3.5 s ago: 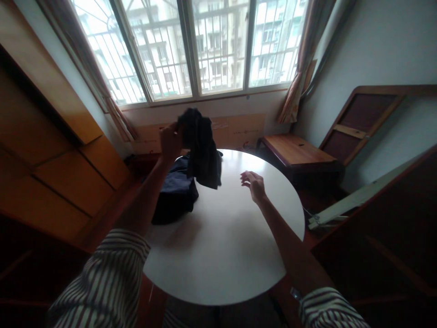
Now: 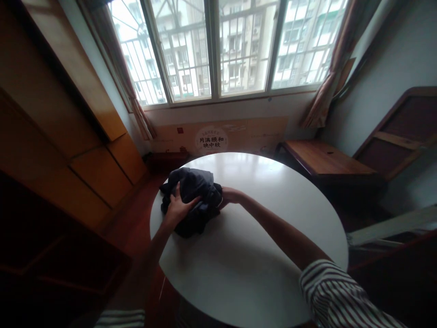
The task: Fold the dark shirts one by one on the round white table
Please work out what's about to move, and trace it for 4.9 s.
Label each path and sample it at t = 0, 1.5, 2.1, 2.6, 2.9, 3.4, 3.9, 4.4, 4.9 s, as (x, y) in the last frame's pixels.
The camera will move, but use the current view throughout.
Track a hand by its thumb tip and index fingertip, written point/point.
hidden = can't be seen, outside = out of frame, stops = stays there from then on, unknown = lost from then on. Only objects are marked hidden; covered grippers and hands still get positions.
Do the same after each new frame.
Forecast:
gray-blue shirt with white trim: (195, 186) (200, 187) (194, 180) (184, 170) (184, 169) (183, 166) stops
bundle of dark navy shirts: (192, 210) (197, 211) (191, 202) (185, 188) (185, 187) (182, 180) stops
left hand: (199, 198)/(180, 182) (182, 188)/(176, 186) (180, 186)/(177, 184) (178, 180)/(169, 177) (178, 181)/(169, 177) (181, 183)/(171, 178) (182, 183)/(176, 181) (225, 196)/(217, 205) (224, 201)/(223, 201)
right hand: (209, 192)/(211, 193) (226, 195)/(219, 181) (207, 205)/(202, 184) (204, 177)/(197, 166) (196, 190)/(196, 170) (199, 176)/(193, 165) (228, 196)/(234, 199) (249, 195)/(260, 201) (253, 196)/(261, 200)

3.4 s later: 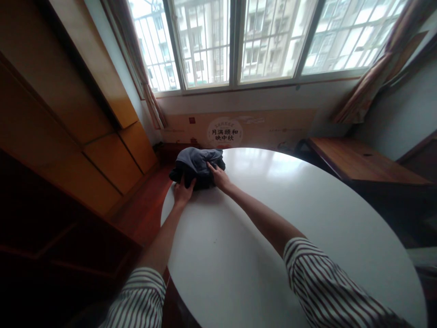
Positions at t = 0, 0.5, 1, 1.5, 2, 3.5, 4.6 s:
left hand: (194, 180)/(184, 173) (196, 181)/(189, 178) (246, 202)/(236, 211) (245, 207)/(243, 206) (248, 215)/(247, 189) (237, 205)/(231, 213) (247, 228)/(244, 198)
right hand: (214, 174)/(208, 161) (249, 201)/(256, 205) (277, 203)/(291, 212) (282, 204)/(292, 211) (280, 205)/(299, 219) (282, 208)/(291, 218) unknown

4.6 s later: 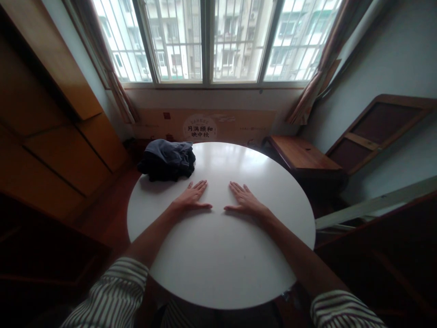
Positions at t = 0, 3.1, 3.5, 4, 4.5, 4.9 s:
gray-blue shirt with white trim: (169, 152) (236, 195) (241, 216) (239, 210) (232, 226) (234, 227)
left hand: (210, 208)/(210, 185) (204, 184)/(201, 174) (217, 200)/(220, 196) (222, 223)/(226, 223) (178, 152)/(179, 157) (220, 219)/(221, 212)

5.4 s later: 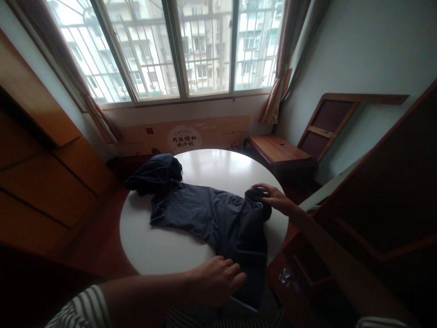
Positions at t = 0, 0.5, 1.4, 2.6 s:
gray-blue shirt with white trim: (220, 221) (210, 189) (210, 190) (210, 199)
left hand: (236, 294)/(242, 281) (191, 140)/(193, 141) (179, 205)/(173, 203) (169, 179)/(168, 190)
right hand: (254, 199)/(251, 189) (253, 175)/(245, 169) (257, 195)/(253, 196) (235, 228)/(230, 232)

